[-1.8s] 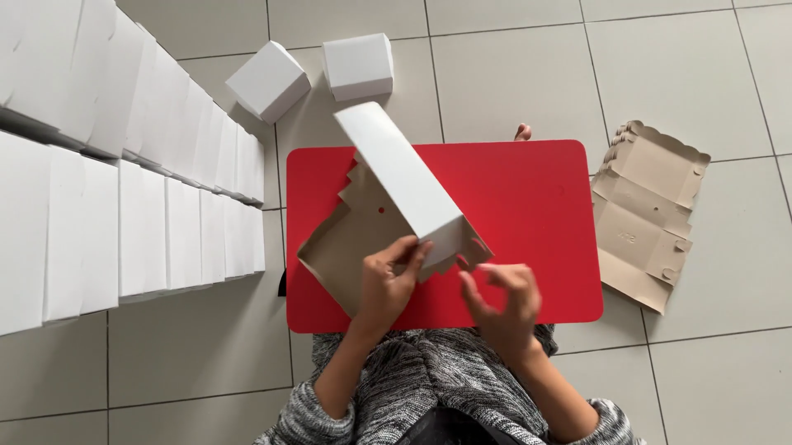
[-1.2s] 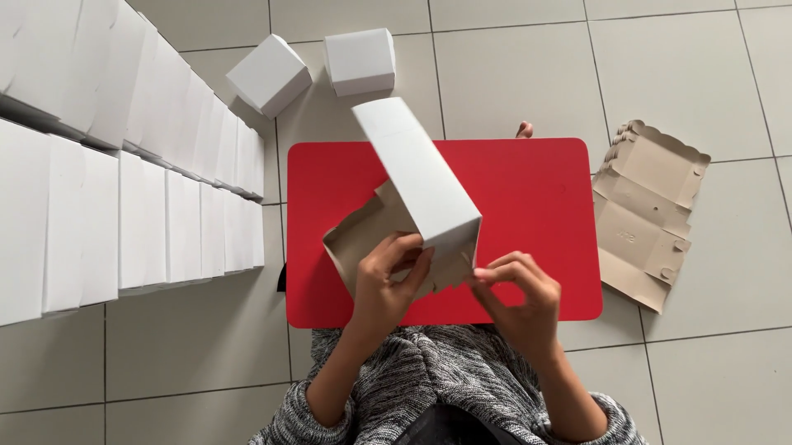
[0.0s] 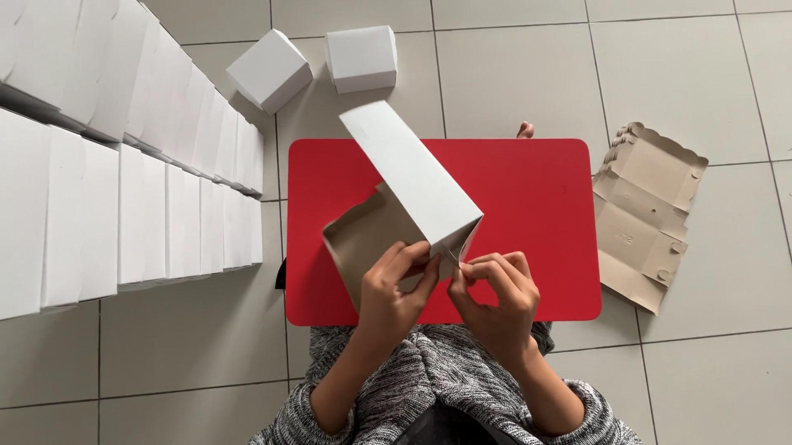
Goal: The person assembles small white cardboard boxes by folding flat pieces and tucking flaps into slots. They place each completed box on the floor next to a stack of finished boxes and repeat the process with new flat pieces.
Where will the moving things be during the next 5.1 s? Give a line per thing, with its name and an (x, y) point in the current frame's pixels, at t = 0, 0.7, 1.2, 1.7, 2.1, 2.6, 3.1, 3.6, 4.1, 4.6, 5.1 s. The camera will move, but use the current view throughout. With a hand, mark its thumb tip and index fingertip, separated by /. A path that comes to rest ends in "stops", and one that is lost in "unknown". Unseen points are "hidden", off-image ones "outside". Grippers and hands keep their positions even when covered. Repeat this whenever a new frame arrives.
white cardboard box with scalloped lid: (398, 204) (396, 211) (381, 230) (396, 223) (381, 248) (384, 250) (392, 247) (374, 226) (455, 252) (457, 247) (450, 242)
left hand: (440, 261)/(436, 249) (440, 263)/(437, 251) (449, 269)/(445, 256) (447, 289)/(430, 244) (436, 276)/(433, 270) (449, 274)/(431, 242) (447, 281)/(417, 241) (444, 284)/(452, 265) (497, 350)/(498, 269) (458, 245)/(463, 263) (404, 221)/(433, 228)
right hand: (460, 266)/(457, 276) (462, 266)/(459, 277) (446, 255)/(451, 258) (449, 234)/(490, 221) (444, 272)/(466, 257) (458, 263)/(461, 266) (455, 274)/(452, 277) (524, 273)/(499, 215) (528, 281)/(514, 218) (517, 237)/(507, 218) (505, 233)/(501, 204)

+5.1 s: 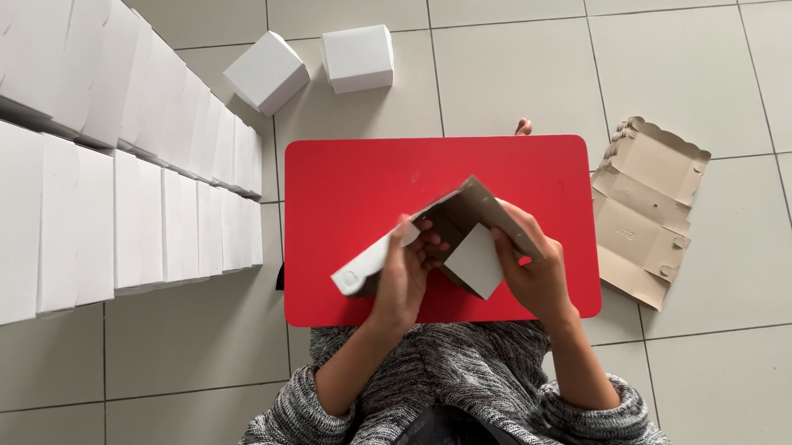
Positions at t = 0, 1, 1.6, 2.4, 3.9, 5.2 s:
white cardboard box with scalloped lid: (445, 241) (425, 243) (421, 249) (423, 250) (440, 236) (437, 231)
left hand: (398, 220)/(428, 227) (431, 243)/(433, 238) (449, 242)/(458, 246) (446, 252)/(441, 242) (470, 257)/(478, 237) (474, 261)/(474, 243)
right hand: (500, 231)/(496, 202) (453, 348)/(450, 220) (459, 239)/(459, 237) (443, 248)/(434, 238) (491, 263)/(497, 264) (478, 270)/(485, 272)

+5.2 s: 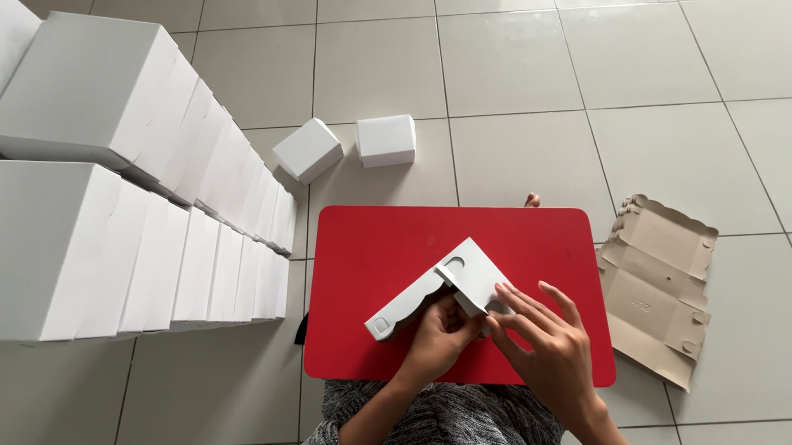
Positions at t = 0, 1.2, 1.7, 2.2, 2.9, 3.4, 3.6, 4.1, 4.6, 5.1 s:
white cardboard box with scalloped lid: (450, 286) (441, 283) (436, 280) (429, 286) (438, 289) (470, 312) (464, 312) (462, 317) (441, 285) (427, 278)
left hand: (486, 316)/(486, 300) (481, 312)/(483, 287) (480, 308)/(486, 294) (475, 306)/(481, 291) (462, 302)/(472, 299) (316, 257)/(342, 238) (349, 268)/(390, 242) (449, 313)/(430, 240) (416, 266)/(412, 228) (455, 314)/(428, 231)
right hand: (487, 322)/(494, 324) (492, 315)/(497, 318) (493, 308)/(495, 307) (485, 311)/(488, 314) (468, 347)/(478, 299) (542, 282)/(546, 269) (535, 276)/(531, 259) (457, 292)/(469, 251) (451, 351)/(442, 296) (467, 293)/(480, 254)

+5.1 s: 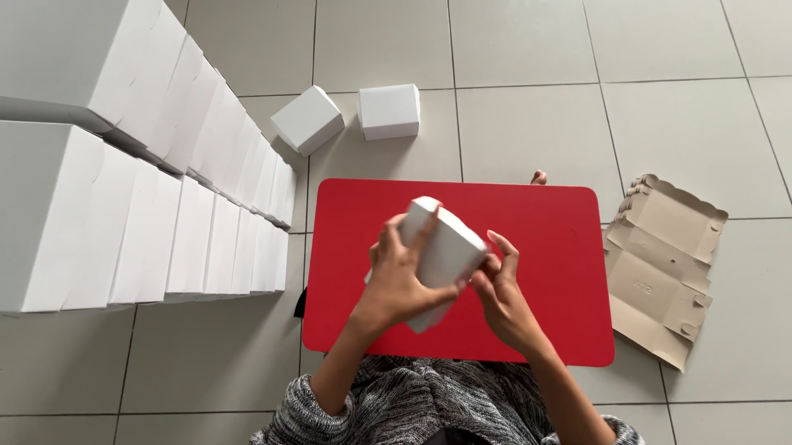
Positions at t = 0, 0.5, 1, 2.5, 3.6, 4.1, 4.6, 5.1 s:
white cardboard box with scalloped lid: (433, 257) (431, 256) (434, 161) (457, 105) stops
flat brown-and-white cardboard box blank: (662, 269) (662, 269) (662, 269) (662, 269) (662, 269) (662, 269) (655, 273) outside
left hand: (460, 294)/(436, 208) (402, 277)/(386, 239) (404, 174)/(394, 146) (400, 152)/(392, 142) (464, 365)/(503, 300) (499, 371)/(549, 350) (519, 354)/(565, 333) (516, 349)/(562, 331)
right hand: (473, 273)/(489, 234) (468, 263)/(470, 237) (471, 166)/(469, 151) (472, 116)/(492, 102) (603, 325)/(630, 310) (598, 331)/(610, 306) (620, 328)/(618, 321) outside

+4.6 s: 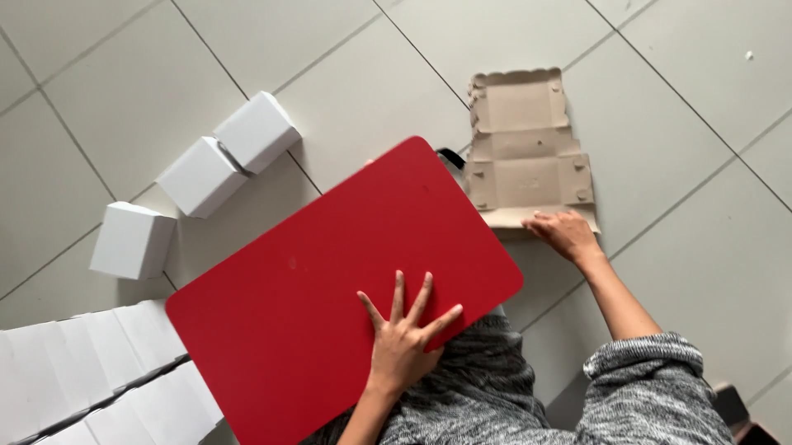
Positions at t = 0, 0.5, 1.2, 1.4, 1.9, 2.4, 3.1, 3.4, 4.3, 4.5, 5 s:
flat brown-and-white cardboard box blank: (530, 158) (623, 72) (327, 305) (330, 287) (333, 294) (316, 289) (335, 278) (334, 282) (339, 288) (340, 285) (346, 287)
left hand: (443, 343)/(462, 306) (439, 341)/(459, 306) (276, 380)/(255, 357) (373, 376)/(364, 345) (359, 408)/(351, 370) (294, 359)/(286, 368) (302, 306)/(255, 290) (304, 305)/(257, 289) (291, 295)/(258, 270) (319, 283)/(293, 252) (278, 276)/(280, 260)
right hand: (529, 229)/(525, 222) (685, 140)/(675, 133) (361, 359)/(356, 351) (372, 340)/(352, 324) (422, 324)/(400, 299) (401, 269)/(391, 265) (338, 277)/(318, 245) (287, 272)/(278, 237) (340, 245)/(332, 214) (316, 278)/(300, 245) (354, 237)/(346, 176)

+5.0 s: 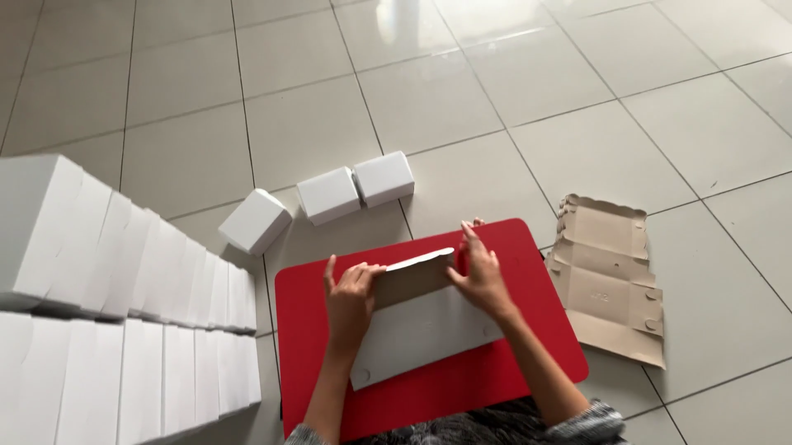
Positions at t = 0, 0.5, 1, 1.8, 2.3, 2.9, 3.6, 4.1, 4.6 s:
flat brown-and-white cardboard box blank: (421, 316) (416, 286) (404, 304) (392, 304) (389, 304) (387, 305) (384, 302) (407, 279) (405, 297)
left hand: (376, 282)/(385, 269) (431, 321)/(420, 315) (460, 322)/(444, 313) (442, 322)/(446, 322) (442, 329)/(439, 318) (443, 334)/(436, 326) (422, 324)/(424, 325) (338, 314)/(353, 318) (420, 342)/(415, 323)
right hand: (448, 274)/(462, 224) (481, 274)/(484, 273) (469, 305)/(472, 309) (458, 321)/(465, 323) (458, 317)/(466, 327) (451, 319)/(459, 328) (449, 322)/(460, 300) (483, 261)/(479, 263) (437, 334)/(435, 331)

